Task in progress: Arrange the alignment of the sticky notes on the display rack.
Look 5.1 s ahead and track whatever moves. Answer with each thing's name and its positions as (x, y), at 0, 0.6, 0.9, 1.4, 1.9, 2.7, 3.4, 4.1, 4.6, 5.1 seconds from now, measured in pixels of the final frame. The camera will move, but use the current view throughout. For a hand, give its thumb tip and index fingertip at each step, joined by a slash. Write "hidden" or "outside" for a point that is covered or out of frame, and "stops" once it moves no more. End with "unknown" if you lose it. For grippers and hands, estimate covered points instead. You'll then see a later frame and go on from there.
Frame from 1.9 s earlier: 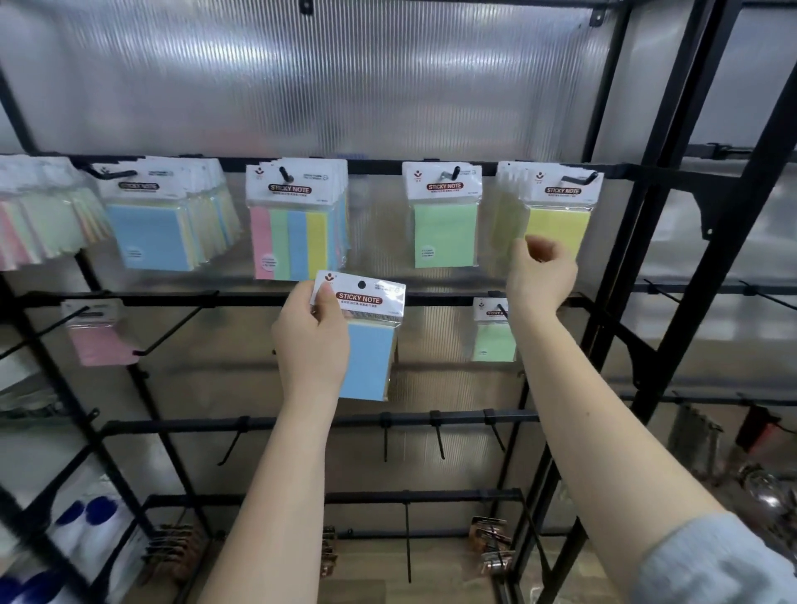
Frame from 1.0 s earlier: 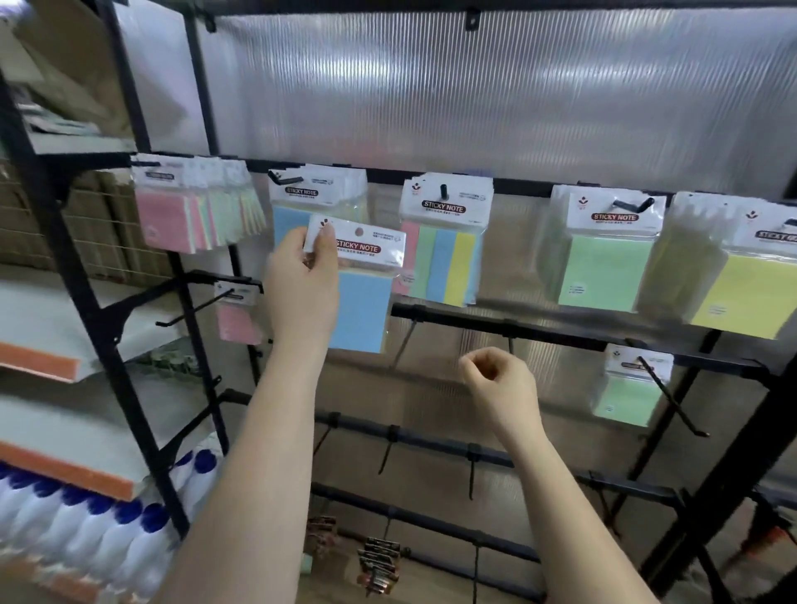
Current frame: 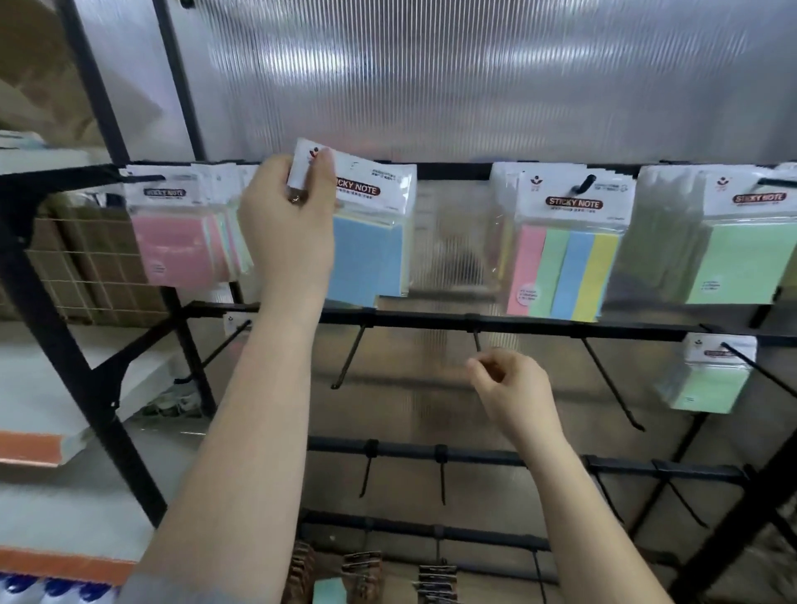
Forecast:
blue sticky note pack: (350, 230) (353, 241) (355, 239) (371, 236) stops
pink sticky note pack with strips: (235, 336) (235, 336) (235, 336) (235, 336) (235, 336) (245, 349) (219, 378) (186, 402) (268, 363) (294, 361)
blue sticky note pack: hidden hidden hidden hidden hidden hidden hidden (178, 340) (231, 347) (242, 349)
left hand: (320, 148)/(322, 188) (320, 169)/(317, 217) (328, 175)/(321, 214) (271, 200)/(271, 212) (103, 321)/(114, 327) (87, 323)/(94, 336) (50, 344)/(58, 359) (76, 375)/(85, 388) (217, 334)/(219, 328) (234, 327)/(229, 335)
right hand: (472, 357)/(465, 361) (470, 367)/(465, 374) (468, 367)/(463, 373) (429, 359)/(429, 356) (271, 362)/(280, 342) (265, 325)/(278, 331) (240, 341)/(240, 352) (210, 343)/(206, 355) (299, 304)/(291, 317) (324, 304)/(318, 317)

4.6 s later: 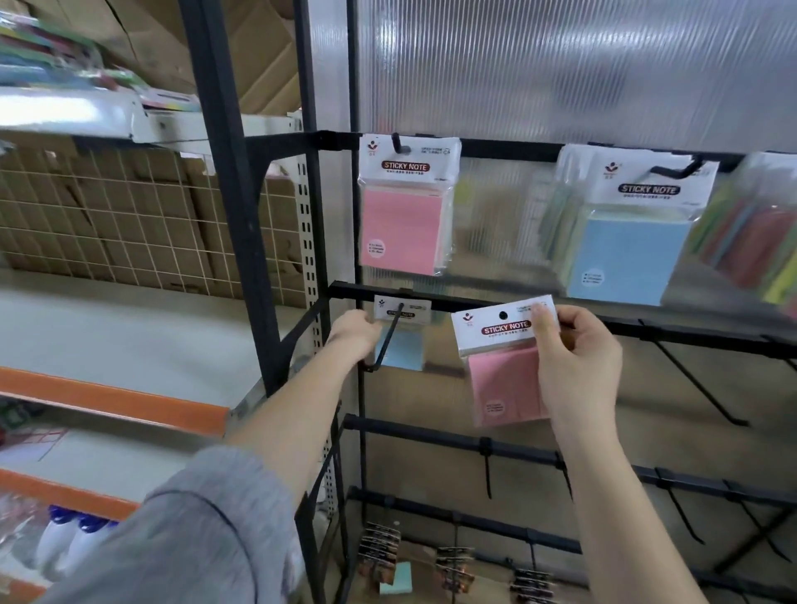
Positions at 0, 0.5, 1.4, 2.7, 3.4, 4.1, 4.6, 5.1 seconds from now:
pink sticky note pack with strips: (511, 362) (526, 362) (537, 386) (412, 204) (403, 206) stops
blue sticky note pack: (400, 334) (404, 337) (378, 399) (282, 372) (268, 370) (297, 400) (406, 397) (652, 305)
left hand: (375, 319)/(368, 312) (386, 312)/(373, 319) (353, 343)/(364, 363) (243, 302)/(255, 328) (229, 299)/(244, 324) (249, 322)/(268, 349) (365, 307)/(373, 334) (636, 209)/(641, 255)
right hand: (543, 300)/(532, 314) (566, 302)/(552, 315) (582, 326)/(564, 339) (430, 121)/(437, 138) (422, 137)/(438, 154) (489, 186)/(485, 179) (621, 359)/(595, 368) (725, 400)/(704, 390)

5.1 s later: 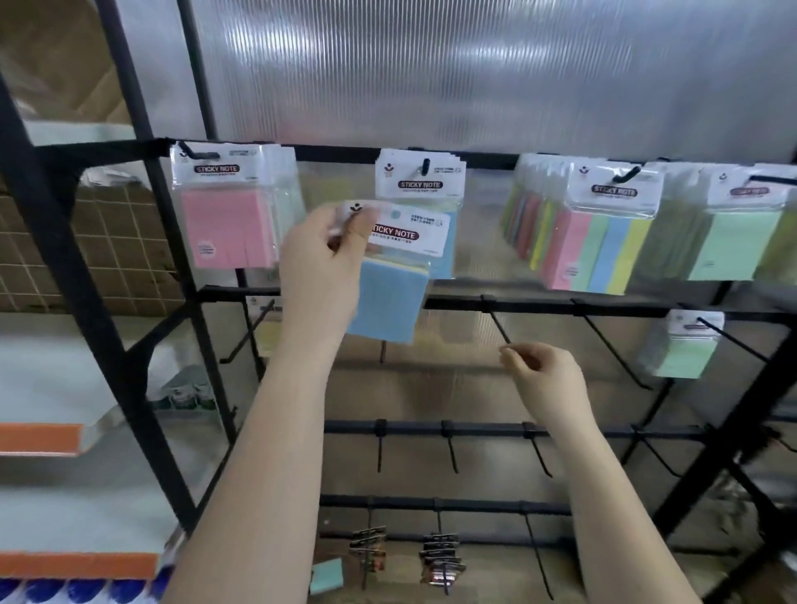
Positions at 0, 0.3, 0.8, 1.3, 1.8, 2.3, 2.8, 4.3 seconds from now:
blue sticky note pack: (387, 274) (422, 226) (416, 224) stops
left hand: (372, 200)/(371, 235) (402, 154)/(406, 189) (402, 156)/(393, 193) (412, 174)/(383, 194) (408, 214)/(373, 194) (463, 322)/(467, 322) (592, 337)/(595, 343) (650, 340)/(654, 344)
right hand: (508, 349)/(499, 344) (521, 349)/(511, 347) (535, 353)/(522, 354) (537, 359)/(525, 354) (553, 369)/(541, 368) (623, 399)/(610, 398) (762, 430)/(746, 422) (719, 330)/(704, 348)

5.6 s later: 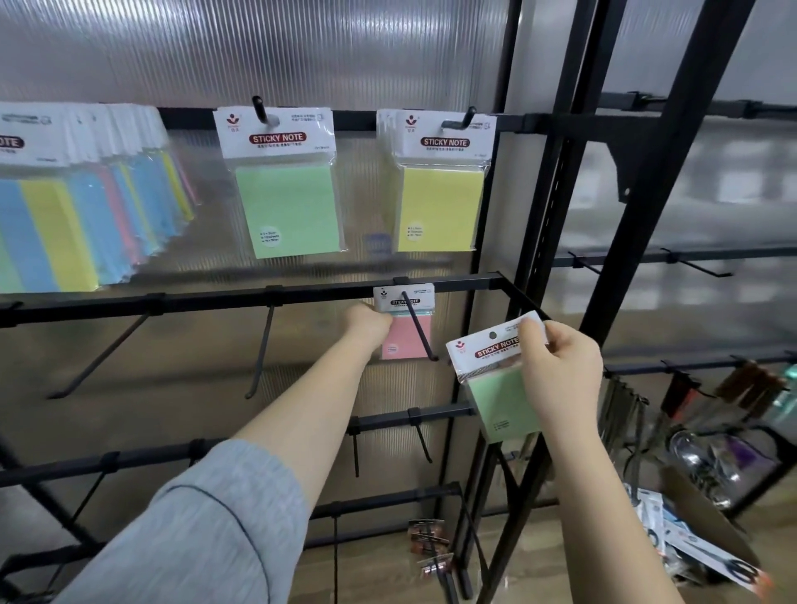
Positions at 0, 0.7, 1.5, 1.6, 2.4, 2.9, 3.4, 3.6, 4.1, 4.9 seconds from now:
green sticky note pack: (506, 379) (516, 383) (553, 429) (550, 433) (299, 239) (245, 172) (275, 197) (280, 196) (289, 190) (289, 190)
pink sticky note pack: (406, 323) (405, 325) (415, 396) (404, 390) (138, 376) (70, 384) (43, 368) (27, 367) (16, 362) outside
left hand: (387, 316)/(384, 319) (389, 306)/(386, 312) (397, 329)/(396, 363) (385, 318)/(386, 352) (93, 291)/(95, 336) (18, 297)/(9, 348) outside outside outside outside
right hand: (530, 319)/(534, 360) (551, 323)/(543, 365) (607, 366)/(583, 406) (604, 372)/(576, 406) (323, 152)/(313, 190) (261, 92)/(291, 139) (282, 118)/(297, 164) (283, 117)/(292, 145) (294, 163)/(355, 129) outside

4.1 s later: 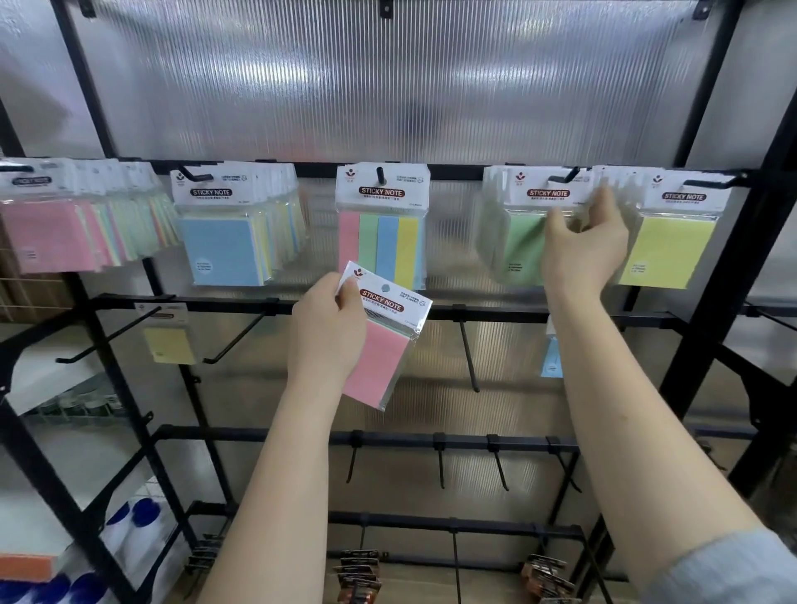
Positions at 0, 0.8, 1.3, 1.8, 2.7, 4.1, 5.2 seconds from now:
pink sticky note pack: (377, 336) (169, 334) outside outside outside (8, 213) (50, 220)
left hand: (343, 272)/(345, 306) (95, 272)/(122, 299) outside outside outside outside outside
right hand: (558, 210)/(605, 185) (320, 322)/(309, 309) (213, 358)/(212, 350) (234, 354)/(243, 355) (196, 357)/(208, 361) (173, 346)/(177, 358) (181, 327)/(189, 330)

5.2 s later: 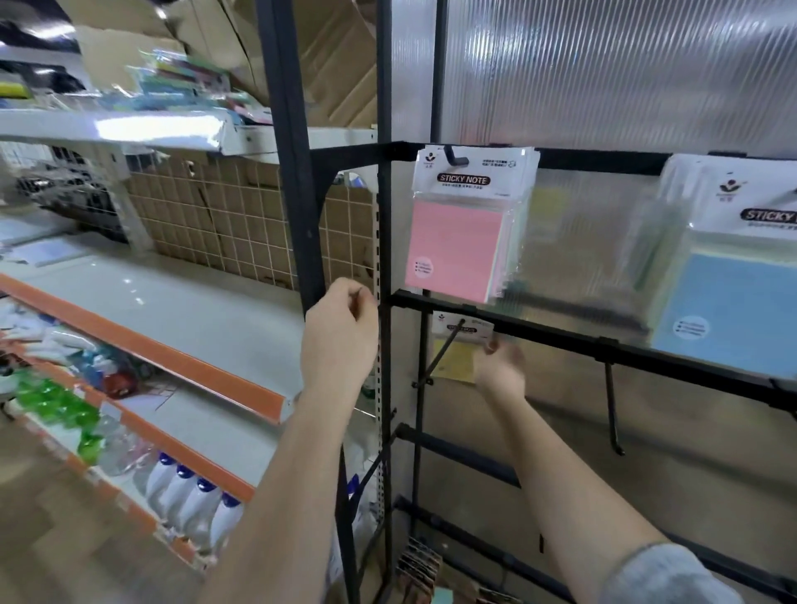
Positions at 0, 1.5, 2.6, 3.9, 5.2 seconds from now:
yellow sticky note pack: (458, 349) (432, 403) (542, 396) (571, 426) outside
green sticky note pack: hidden (465, 343) (465, 343) (413, 426) outside
left hand: (363, 287)/(371, 295) (298, 347)/(312, 355) (426, 317)/(422, 325) (391, 355)/(398, 372) outside
right hand: (485, 349)/(484, 351) (459, 356)/(446, 375) (581, 308)/(564, 353) (641, 344)/(606, 383) unknown

